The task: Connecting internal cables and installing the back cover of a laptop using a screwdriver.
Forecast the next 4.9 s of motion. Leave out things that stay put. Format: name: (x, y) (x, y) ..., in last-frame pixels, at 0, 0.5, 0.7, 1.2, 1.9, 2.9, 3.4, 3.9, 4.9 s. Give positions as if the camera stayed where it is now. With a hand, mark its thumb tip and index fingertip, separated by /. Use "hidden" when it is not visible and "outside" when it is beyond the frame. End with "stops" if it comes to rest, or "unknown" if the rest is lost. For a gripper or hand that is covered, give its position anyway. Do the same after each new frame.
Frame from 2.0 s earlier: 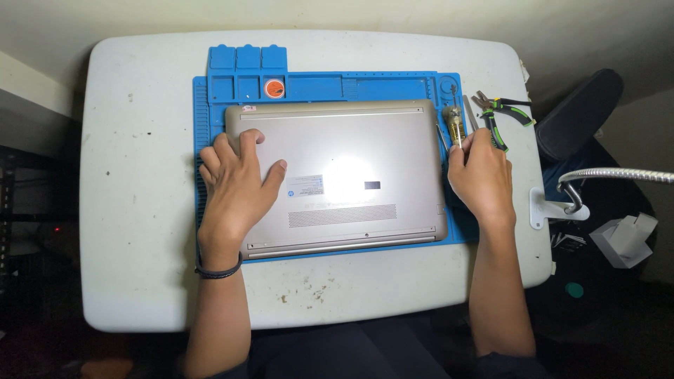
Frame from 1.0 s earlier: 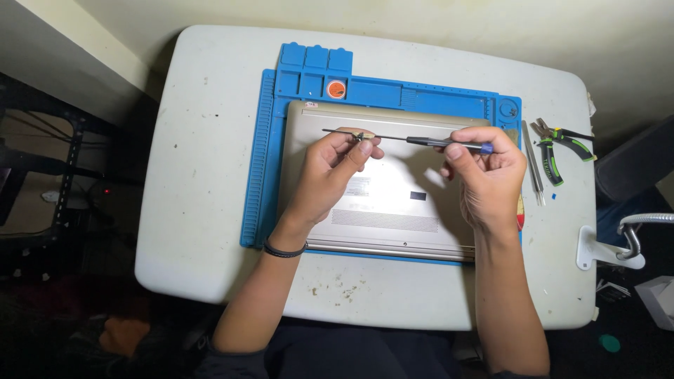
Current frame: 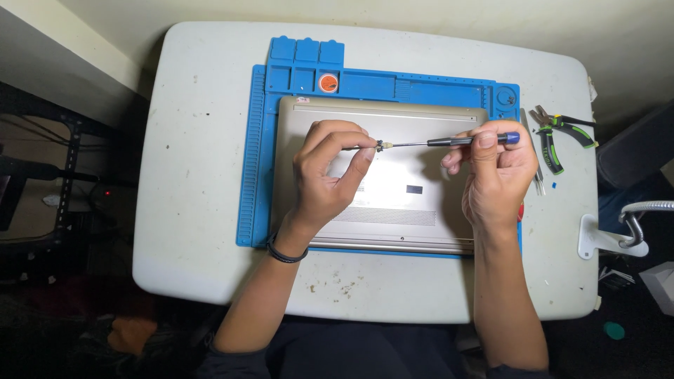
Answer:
black precision screwdriver with blue cap: (438, 142) (489, 153) (487, 159) (487, 161) (486, 165) (467, 218) (445, 223) (440, 220) (438, 220)
left hand: (371, 146)/(375, 147) (362, 148)/(354, 154) (368, 151)/(361, 158) (378, 164)/(365, 157) (386, 169)/(372, 166) (392, 199)/(386, 199) (391, 199)/(390, 198) (384, 192)/(382, 190) (345, 164)/(349, 161)
right hand: (489, 130)/(480, 133) (555, 142)/(549, 148) (552, 148)/(551, 153) (553, 157)/(550, 155) (551, 163)/(552, 158) (498, 199)/(498, 205) (453, 211)/(457, 220) (473, 213)/(451, 212) (446, 226)/(454, 221)

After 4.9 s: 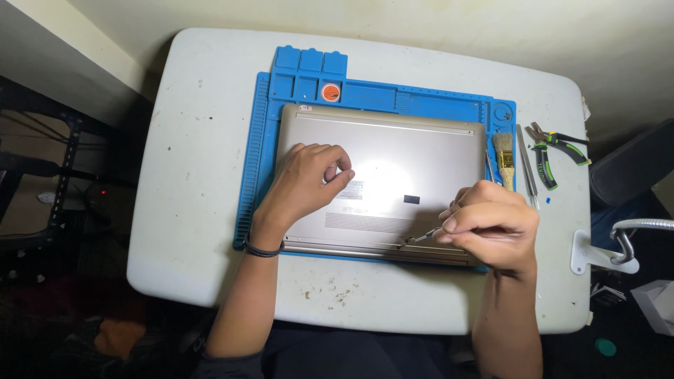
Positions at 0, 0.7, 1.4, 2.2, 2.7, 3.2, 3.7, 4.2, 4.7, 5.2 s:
black precision screwdriver with blue cap: (436, 231) (437, 232) (437, 226) (432, 221) (436, 212) (444, 218) (442, 189) (447, 175) stops
left hand: (346, 173)/(350, 169) (346, 174)/(350, 172) (347, 175)/(351, 171) (350, 178)/(353, 173) (368, 196)/(372, 188) (388, 215)/(394, 206) (391, 221)/(396, 213) (390, 198)/(391, 187) (392, 190)/(395, 192) (390, 188)/(389, 190)
right hand: (444, 236)/(451, 232) (444, 236)/(452, 237) (453, 218)/(443, 212) (438, 212)/(446, 202) (442, 193)/(454, 190) (455, 204)/(458, 184) (487, 170)/(511, 158) (499, 153)/(519, 155) (499, 153)/(517, 154) (494, 154)/(510, 156)

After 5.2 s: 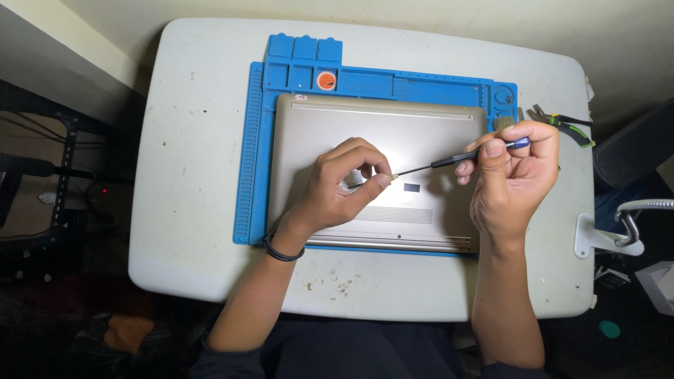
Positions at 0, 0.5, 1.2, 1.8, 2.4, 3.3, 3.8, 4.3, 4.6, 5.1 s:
black precision screwdriver with blue cap: (442, 162) (446, 158) (469, 146) (468, 150) (467, 147) (457, 162) (342, 214) (308, 227) (287, 238) hidden
left hand: (387, 176)/(386, 179) (361, 149)/(362, 152) (357, 145)/(360, 137) (356, 141)/(360, 137) (359, 140)/(360, 135) (322, 128)/(349, 130) (302, 144)/(315, 163) (301, 144)/(316, 163) (301, 143)/(317, 162) (302, 137)/(319, 157)
right hand: (494, 138)/(510, 139) (500, 141)/(516, 139) (531, 139)/(546, 145) (530, 147)/(551, 153) (525, 146)/(546, 149) (519, 152)/(537, 147) (360, 209)/(375, 193) (314, 230)/(318, 220) (303, 254)/(287, 232) (270, 247)/(236, 233)

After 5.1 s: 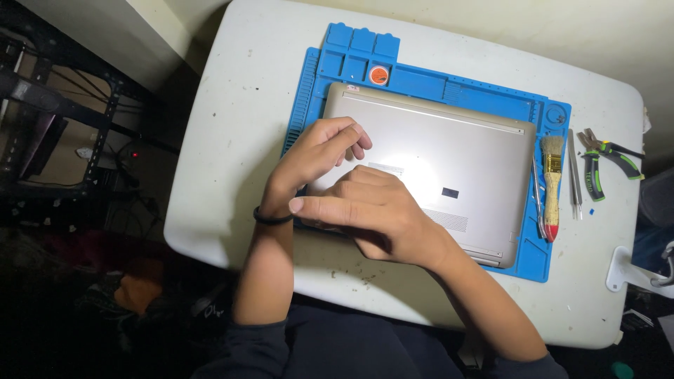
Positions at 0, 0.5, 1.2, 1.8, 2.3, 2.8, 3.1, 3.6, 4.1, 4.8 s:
black precision screwdriver with blue cap: hidden hidden hidden hidden hidden (344, 213) (342, 209) (423, 158) (476, 150) (479, 154)
left hand: (357, 126)/(369, 148) (358, 128)/(369, 150) (362, 130)/(371, 150) (359, 131)/(370, 150) (361, 131)/(370, 149) (361, 133)/(369, 149) (361, 132)/(370, 150) (368, 128)/(384, 153) (416, 166)/(423, 151) (426, 156)/(428, 155)
right hand: (330, 225)/(298, 206) (313, 238)/(295, 221) (337, 257)/(294, 205) (317, 217)/(296, 208) (324, 210)/(320, 211) (350, 212)/(343, 217) (335, 213)/(335, 213) (471, 134)/(479, 131) (534, 137)/(533, 131) (539, 144)/(537, 142)

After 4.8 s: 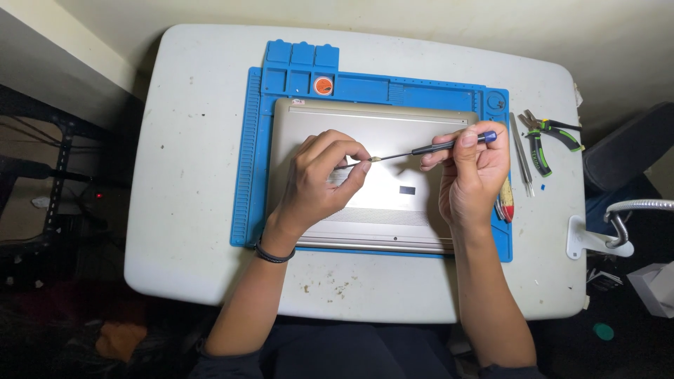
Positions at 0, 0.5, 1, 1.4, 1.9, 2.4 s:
black precision screwdriver with blue cap: (422, 151) (422, 154) (413, 160) (419, 162) (423, 158) (486, 158)
right hand: (473, 134)/(473, 132) (474, 141)/(477, 136) (456, 153)/(466, 156) (467, 161)/(477, 161) (475, 152)/(481, 153) (549, 149)/(558, 146)

